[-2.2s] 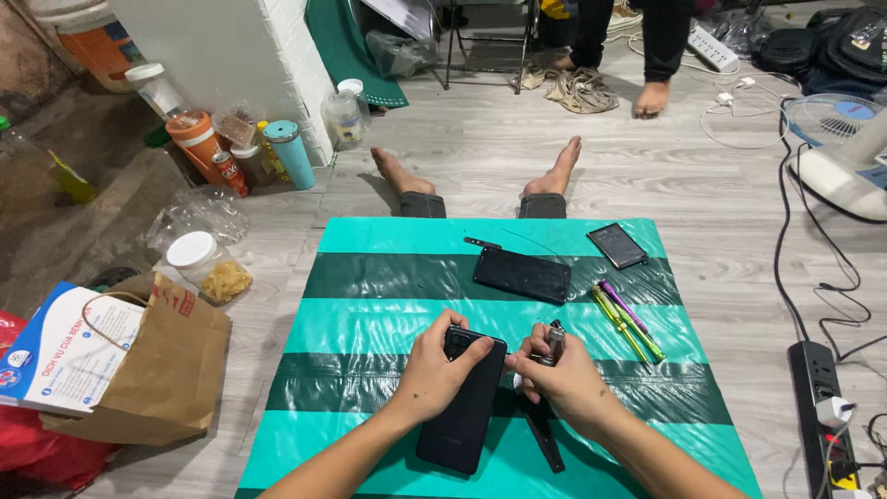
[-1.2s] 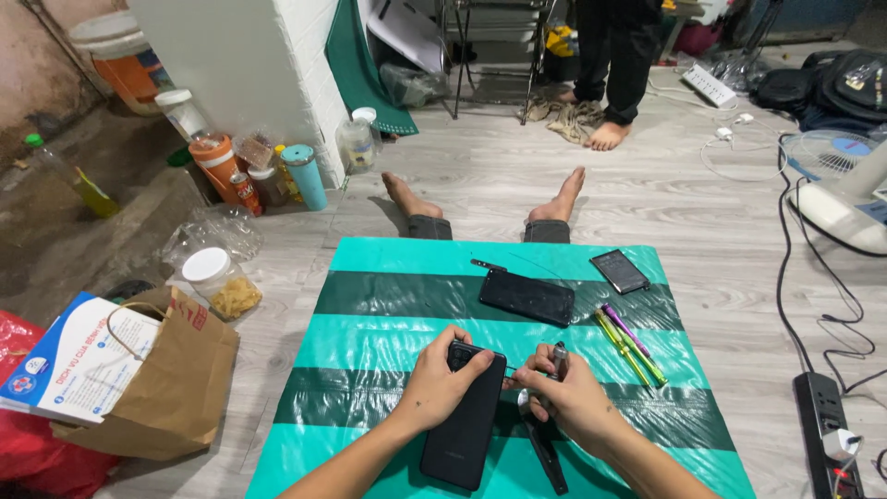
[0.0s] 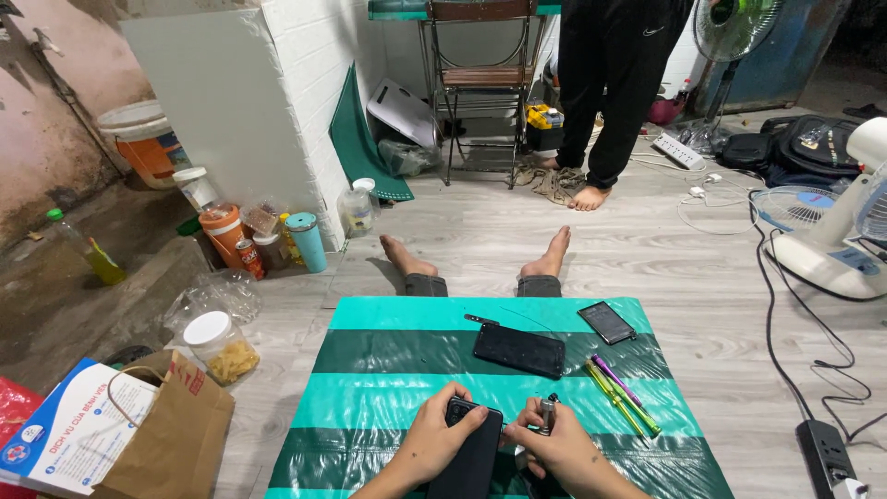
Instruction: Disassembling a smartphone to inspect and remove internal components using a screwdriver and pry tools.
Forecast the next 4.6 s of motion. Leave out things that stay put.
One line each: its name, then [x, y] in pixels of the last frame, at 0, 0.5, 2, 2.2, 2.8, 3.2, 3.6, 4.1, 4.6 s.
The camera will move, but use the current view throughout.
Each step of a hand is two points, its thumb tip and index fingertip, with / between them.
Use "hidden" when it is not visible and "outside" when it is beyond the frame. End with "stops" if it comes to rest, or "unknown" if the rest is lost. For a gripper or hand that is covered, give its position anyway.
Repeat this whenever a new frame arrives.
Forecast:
gray Samsung smartphone: [467, 467] [468, 463] [466, 481] [467, 480] [471, 494] outside outside stops
gray precision screwdriver: [546, 417] [538, 415] [556, 413] [555, 411] [539, 438] [521, 452] stops
small black SIM tray: hidden hidden [503, 430] [504, 428] [506, 435] [502, 449] hidden hidden hidden
left hand: [481, 412]/[471, 411] [479, 418]/[477, 413] [478, 417]/[478, 407] [477, 416]/[479, 410] [480, 433]/[485, 419] [493, 467]/[486, 437] [496, 470]/[493, 444] [497, 469]/[491, 448] [496, 467]/[487, 450]
right hand: [509, 429]/[540, 428] [503, 433]/[528, 431] [519, 429]/[549, 428] [515, 427]/[546, 430] [511, 451]/[525, 443] [509, 465]/[506, 445] [509, 471]/[509, 457] stops

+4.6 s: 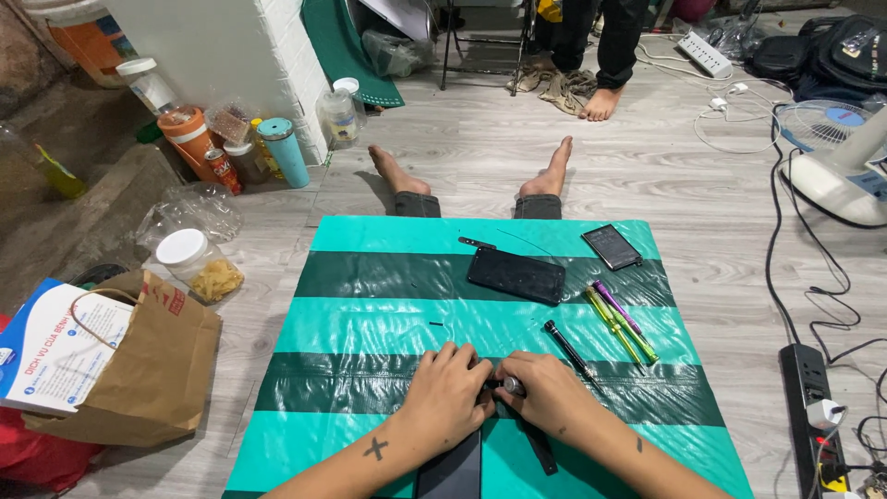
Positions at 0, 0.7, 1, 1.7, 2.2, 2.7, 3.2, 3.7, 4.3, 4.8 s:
gray Samsung smartphone: [452, 444] [454, 444] [455, 442] [454, 443] [451, 443] [452, 447] [453, 438] [450, 432] [441, 434] [401, 427]
gray precision screwdriver: [513, 387] [515, 386] [512, 387] [572, 331] [568, 329] [596, 342] stops
small black SIM tray: hidden [493, 385] [493, 385] [492, 384] [492, 384] hidden hidden hidden hidden [446, 368]
left hand: [488, 394]/[481, 377] [488, 396]/[482, 377] [487, 401]/[483, 373] [488, 390]/[486, 374] [482, 389]/[479, 374] [480, 397]/[479, 376] [472, 397]/[466, 365] [483, 413]/[467, 362] [465, 406]/[462, 364] [430, 381]/[432, 358]
right hand: [505, 396]/[505, 383] [506, 399]/[509, 384] [504, 397]/[501, 384] [580, 334]/[569, 311] [578, 337]/[568, 314] [497, 398]/[491, 374] [491, 396]/[488, 388] [492, 395]/[486, 384] [484, 396]/[480, 388] [549, 340]/[543, 300]

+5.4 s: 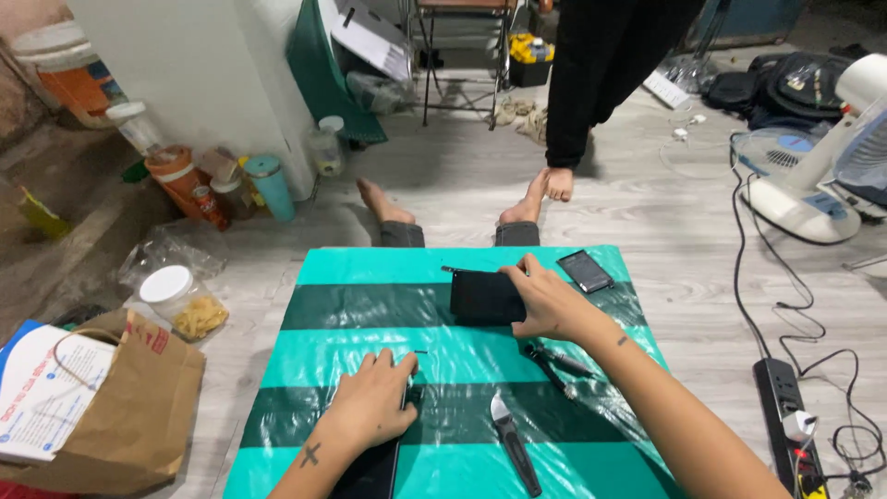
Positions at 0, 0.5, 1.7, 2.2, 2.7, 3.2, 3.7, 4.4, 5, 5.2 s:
gray Samsung smartphone: [370, 446] [367, 466] stops
blue-backed smartphone: [499, 298] [774, 62] [753, 74] hidden hidden hidden hidden hidden hidden hidden
black smartphone with loose back: hidden hidden [504, 203] [461, 347] [465, 396] [468, 405] [472, 407] [479, 427] [490, 444] [483, 442]
left hand: [405, 408]/[407, 371] [574, 145]/[573, 120] [498, 219]/[539, 211] [419, 325]/[513, 341] [434, 378]/[499, 395] [438, 385]/[501, 388] [453, 402]/[504, 397] [462, 439]/[511, 409] [486, 477]/[513, 391] [471, 446]/[509, 400]
right hand: [518, 322]/[503, 271] [814, 76]/[739, 75] [809, 51]/[722, 44] [550, 290]/[549, 244] outside/[449, 348] outside/[462, 337] outside/[485, 333] outside/[484, 373] outside/[480, 406] outside/[466, 407]

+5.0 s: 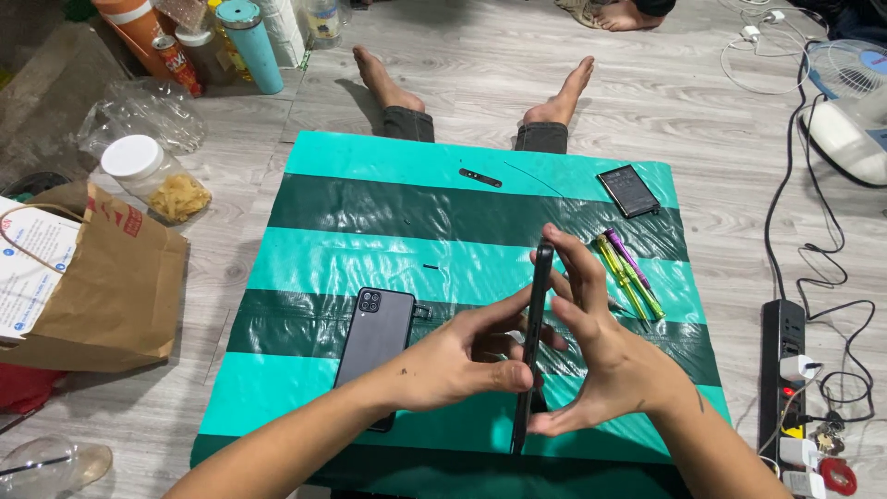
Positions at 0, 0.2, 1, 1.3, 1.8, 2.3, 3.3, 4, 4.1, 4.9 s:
black smartphone with loose back: [532, 347] [521, 344] [500, 338] [516, 330] [516, 343] [497, 370] [503, 331] [494, 371] [493, 373] [499, 347]
black-handled pry knife: [538, 398] [538, 398] [538, 398] [538, 398] [538, 398] [538, 398] hidden [582, 368] [581, 370] [571, 352]
left hand: [531, 380]/[556, 295] [514, 346]/[549, 304] [491, 339]/[530, 281] [508, 354]/[529, 288] [519, 370]/[532, 301] [516, 358]/[538, 295] [493, 367]/[534, 305] [477, 402]/[541, 349] [477, 404]/[539, 350] [502, 384]/[539, 305]
right hand: [521, 425]/[542, 306] [511, 420]/[512, 306] [523, 332]/[543, 278] [522, 335]/[547, 278] [518, 339]/[520, 295] [513, 346]/[504, 312] [565, 321]/[550, 307] [545, 361]/[552, 350] [543, 361]/[551, 353] [531, 367]/[538, 346]

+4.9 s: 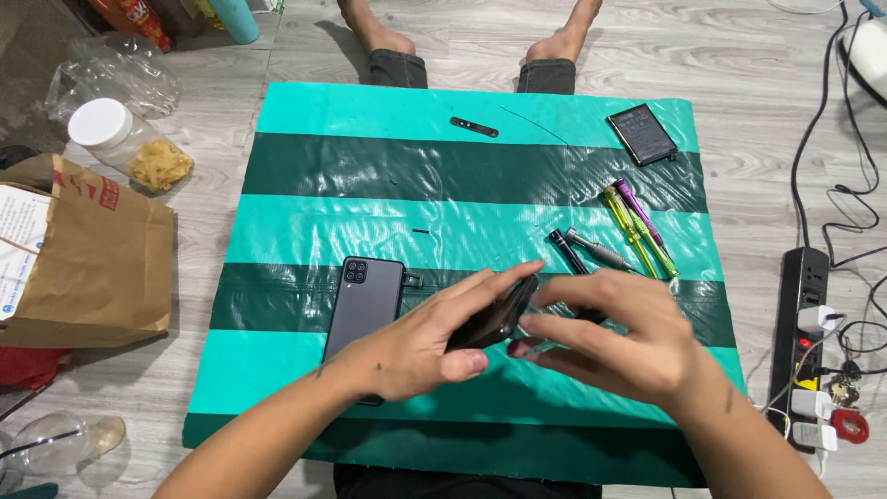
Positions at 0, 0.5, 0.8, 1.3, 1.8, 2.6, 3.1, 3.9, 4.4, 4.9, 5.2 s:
black smartphone with loose back: [488, 322] [490, 325] [489, 322] [481, 314] [464, 291] [471, 307] [478, 326] [496, 347] [501, 365] stops
black-handled pry knife: [568, 334] [576, 339] [568, 352] [553, 333] [538, 313] [529, 322] [526, 336] [539, 366] [546, 376] [534, 375] [536, 386]
left hand: [490, 368]/[535, 272] [507, 369]/[528, 257] [509, 361]/[529, 264] [509, 372]/[500, 259] [491, 315]/[491, 262] [490, 321]/[504, 286] [482, 340]/[514, 300] [498, 355]/[532, 315] [509, 376]/[545, 338] [492, 377]/[538, 332] [500, 381]/[547, 329]
right hand: [525, 341]/[532, 320] [522, 354]/[561, 352] [519, 349]/[547, 330] [539, 363]/[522, 290] [549, 325]/[528, 268] [544, 328]/[521, 266] [538, 336]/[517, 286] [549, 371]/[563, 321] [556, 394]/[612, 391] [545, 382]/[570, 368] [546, 393]/[571, 377]

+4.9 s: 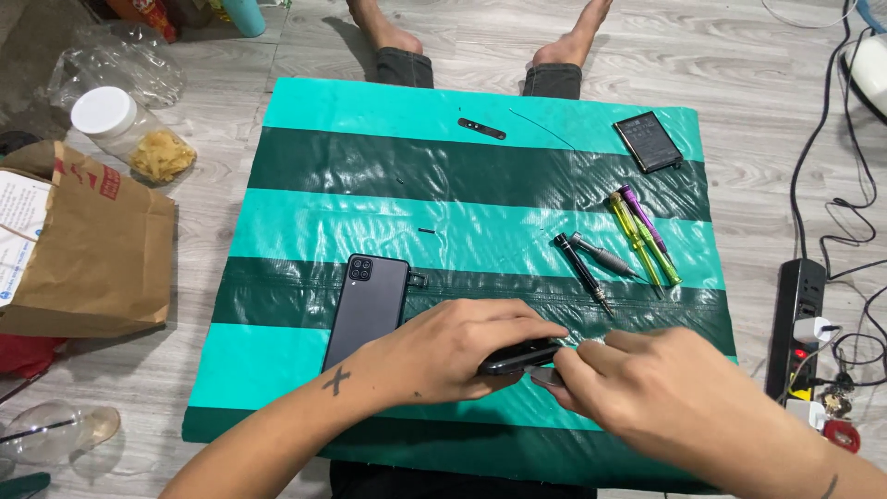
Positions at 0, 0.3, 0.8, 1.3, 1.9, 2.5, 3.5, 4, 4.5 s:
black smartphone with loose back: [513, 359] [519, 363] [525, 361] [528, 359] [532, 347] [534, 355] [528, 379] [523, 391] [531, 374]
left hand: [508, 379]/[558, 336] [516, 384]/[567, 333] [519, 381]/[568, 327] [528, 391]/[573, 322] [533, 390]/[571, 317] [532, 395]/[575, 325] [544, 423]/[574, 350] [548, 441]/[567, 371] [552, 427]/[567, 345]
right hand: [561, 385]/[587, 372] [563, 397]/[588, 381] [557, 380]/[575, 360] [580, 391]/[577, 374] [593, 372]/[590, 373] [579, 382]/[584, 386] [579, 410]/[591, 405] [584, 431]/[590, 431] [583, 414]/[581, 386]

